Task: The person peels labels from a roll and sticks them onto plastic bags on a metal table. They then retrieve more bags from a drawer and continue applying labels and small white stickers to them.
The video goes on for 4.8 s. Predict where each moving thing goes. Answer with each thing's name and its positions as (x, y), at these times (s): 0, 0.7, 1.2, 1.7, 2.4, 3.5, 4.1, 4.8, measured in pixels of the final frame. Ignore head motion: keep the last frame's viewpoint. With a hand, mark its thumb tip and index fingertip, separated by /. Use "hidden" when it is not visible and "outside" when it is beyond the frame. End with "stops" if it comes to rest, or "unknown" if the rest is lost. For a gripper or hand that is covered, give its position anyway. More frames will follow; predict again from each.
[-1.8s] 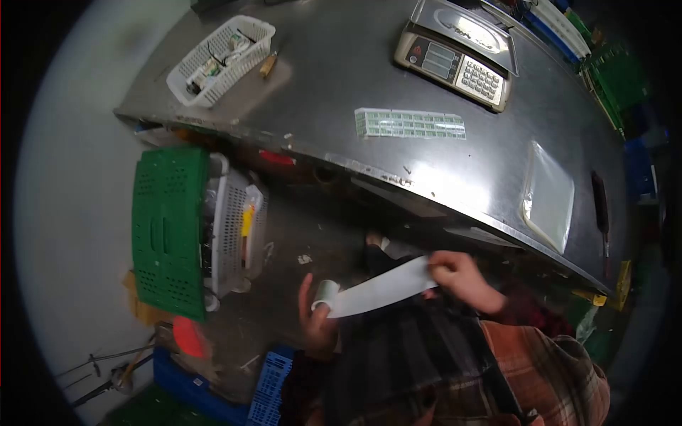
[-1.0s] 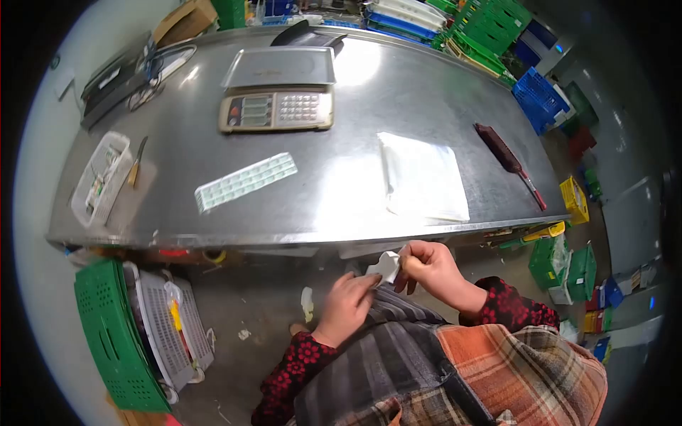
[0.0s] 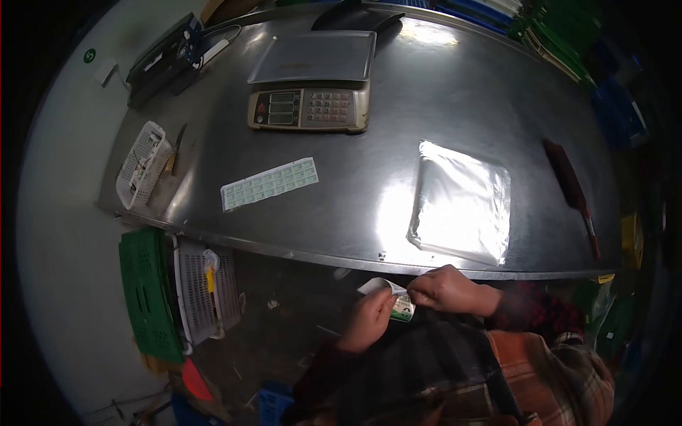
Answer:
strip of printed labels: (394, 301) (429, 307) (463, 305) (470, 295) (461, 292) (452, 210) (452, 209) (389, 324)
green and white label: hidden hidden (481, 261) (478, 232) (464, 190) stops
left hand: (393, 299)/(393, 297) (414, 303)/(412, 288) (462, 297)/(462, 273) (470, 287)/(469, 263) (463, 306)/(459, 298) (443, 172)/(446, 171) (444, 175)/(446, 172) (375, 321)/(376, 311)
right hand: (415, 296)/(413, 290) (443, 285)/(441, 283) (500, 270)/(489, 234) (490, 212)/(487, 215) (481, 176)/(478, 168) (475, 175)/(474, 173) (555, 302)/(543, 308) (460, 300)/(463, 297)

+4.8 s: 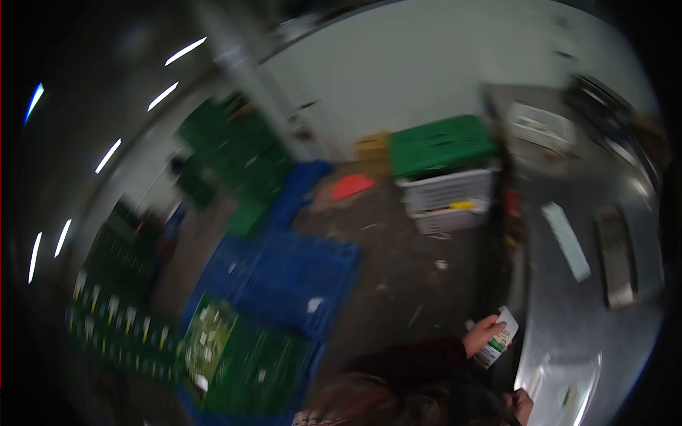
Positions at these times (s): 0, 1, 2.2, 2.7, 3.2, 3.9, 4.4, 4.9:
strip of printed labels: (497, 339) (449, 323) (524, 381) (531, 392) (517, 395) (496, 392) (496, 369) (515, 385)
clear plastic bag: (563, 393) (563, 393) (582, 401) hidden hidden hidden hidden hidden
left hand: (505, 325)/(507, 327) (444, 315)/(454, 321) (525, 376)/(529, 376) (542, 375)/(532, 386) (513, 392)/(515, 390) (479, 398)/(484, 398) (500, 362)/(491, 372) (520, 381)/(508, 381)
right hand: (510, 394)/(508, 399) (545, 345)/(546, 339) unknown

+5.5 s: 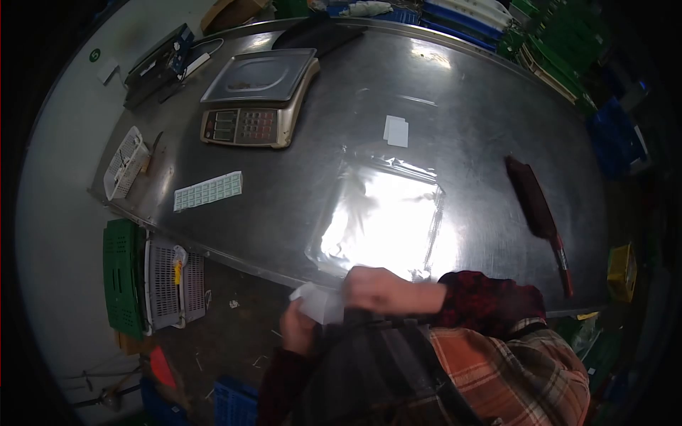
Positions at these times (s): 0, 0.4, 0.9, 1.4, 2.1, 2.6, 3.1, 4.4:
strip of printed labels: (319, 302) (326, 320) (309, 326) (303, 312) (322, 327) (319, 313) (311, 304) (317, 314)
clear plastic bag: (378, 222) (378, 222) (393, 180) (393, 135) (393, 135) hidden hidden hidden
clear plastic bag: hidden hidden hidden (377, 226) (377, 226) (380, 126) (392, 137) hidden
clear plastic bag: hidden hidden hidden hidden hidden (376, 228) (376, 228) (394, 128)
green and white label: hidden (375, 212) (390, 187) (394, 130) (394, 130) hidden hidden hidden
green and white label: hidden hidden hidden hidden (378, 205) (388, 135) (396, 133) hidden
green and white label: hidden hidden hidden hidden hidden hidden (340, 280) (396, 135)
left hand: (297, 298)/(309, 292) (317, 336)/(329, 332) (301, 323)/(314, 326) (320, 313)/(319, 311) (319, 360)/(327, 352) (303, 310)/(316, 315) (280, 299)/(290, 297) (299, 305)/(314, 302)
right hand: (352, 302)/(350, 300) (385, 203)/(390, 193) (452, 165)/(449, 170) (348, 324)/(339, 321) (398, 232)/(401, 212) (424, 198)/(422, 189) (361, 271)/(362, 267) (460, 155)/(459, 155)

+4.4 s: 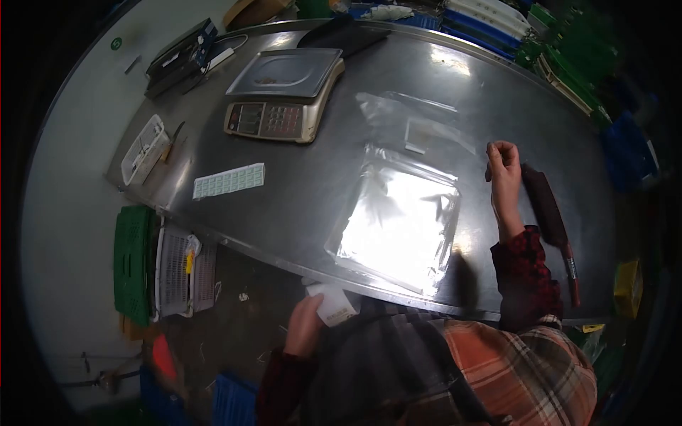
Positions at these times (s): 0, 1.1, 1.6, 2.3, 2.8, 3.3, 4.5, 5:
strip of printed labels: (334, 304) (330, 315) (331, 306) (338, 301) (325, 312) (320, 323) (320, 308) (331, 315)
clear plastic bag: (397, 224) (397, 224) (398, 230) (416, 137) (416, 137) (416, 137) hidden hidden
clear plastic bag: hidden hidden hidden (399, 223) (399, 223) (398, 227) (417, 136) (417, 136)
green and white label: hidden (399, 208) (419, 134) (419, 134) (419, 134) (419, 134) hidden hidden
green and white label: hidden hidden hidden hidden (412, 196) (421, 133) stops
green and white label: hidden hidden hidden hidden hidden hidden (364, 275) (396, 206)
left hand: (317, 294)/(331, 292) (326, 340)/(333, 338) (317, 299)/(330, 301) (332, 286)/(337, 296) (309, 309)/(323, 314) (336, 336)/(339, 322) (292, 293)/(304, 292) (335, 344)/(343, 339)
right hand: (479, 156)/(478, 156) (411, 209)/(416, 187) (423, 254)/(424, 247) (361, 309)/(356, 302) (416, 191)/(420, 184) (419, 242)/(421, 237) (381, 260)/(380, 256) (414, 226)/(415, 205)

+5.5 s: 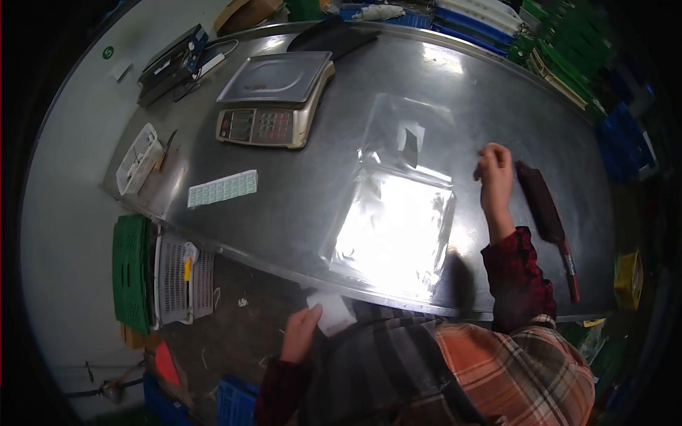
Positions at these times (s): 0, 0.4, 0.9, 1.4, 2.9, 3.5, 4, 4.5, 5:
strip of printed labels: (332, 313) (332, 309) (330, 321) (328, 320) (317, 315) (333, 318) (332, 304) (321, 300) (326, 325)
clear plastic bag: (390, 232) (390, 232) (390, 232) (393, 228) (408, 137) (408, 137) hidden hidden hidden
clear plastic bag: hidden hidden hidden hidden (391, 231) (391, 231) (411, 136) stops
green and white label: hidden hidden (391, 210) (409, 135) (409, 135) (409, 135) hidden hidden hidden
green and white label: hidden hidden hidden hidden (386, 212) (385, 211) (408, 132) stops
left hand: (317, 307)/(326, 317) (324, 297)/(326, 301) (320, 317)/(324, 315) (329, 338)/(332, 334) (309, 317)/(310, 313) (332, 345)/(338, 336) (311, 297)/(324, 300) (286, 296)/(295, 296) (327, 351)/(334, 343)
right hand: (479, 159)/(475, 158) (353, 314)/(348, 309) (397, 201)/(403, 193) (435, 213)/(434, 216) (393, 203)/(399, 197) (418, 251)/(411, 229) (404, 218)/(402, 206) (374, 262)/(375, 256) (410, 259)/(407, 244)

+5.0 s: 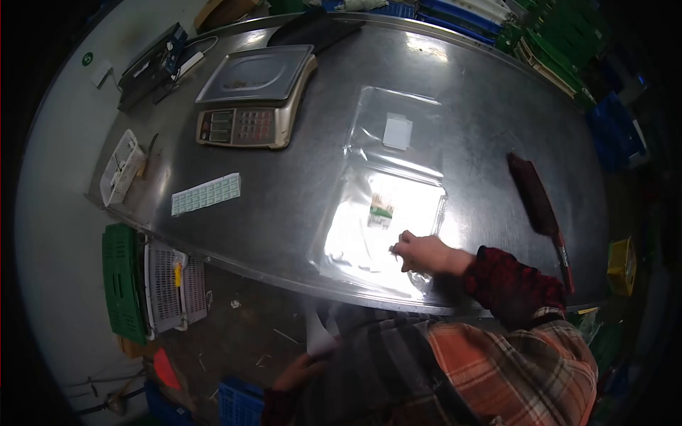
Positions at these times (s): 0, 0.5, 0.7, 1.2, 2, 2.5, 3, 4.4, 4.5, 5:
strip of printed labels: (320, 332) (324, 313) (320, 312) (313, 325) (326, 314) (313, 316) (325, 333) (328, 323) (327, 324) hidden
clear plastic bag: (378, 233) (398, 138) (398, 138) (398, 138) hidden hidden hidden hidden hidden hidden
clear plastic bag: hidden (381, 238) (381, 238) (381, 238) (401, 132) (397, 134) (397, 134) hidden hidden hidden
green and white label: hidden hidden hidden (381, 211) (404, 134) (398, 135) (398, 135) hidden hidden hidden
green and white label: hidden hidden hidden hidden hidden (358, 258) (399, 133) stops
left hand: (323, 359)/(330, 349) (305, 307)/(319, 313) (314, 307)/(317, 312) (306, 331)/(310, 328) (310, 308)/(320, 314) (279, 306)/(288, 303) (325, 355)/(329, 343) (320, 331)/(319, 326) (326, 328)/(328, 326) (330, 303)/(335, 303)
right hand: (403, 260)/(399, 245) (393, 248)/(390, 230) (345, 325)/(335, 314) (385, 204)/(389, 196) (400, 227)/(397, 208) (369, 242)/(369, 240) (403, 257)/(401, 234) (388, 204)/(395, 193) (395, 210)/(402, 195) (407, 266)/(406, 255)

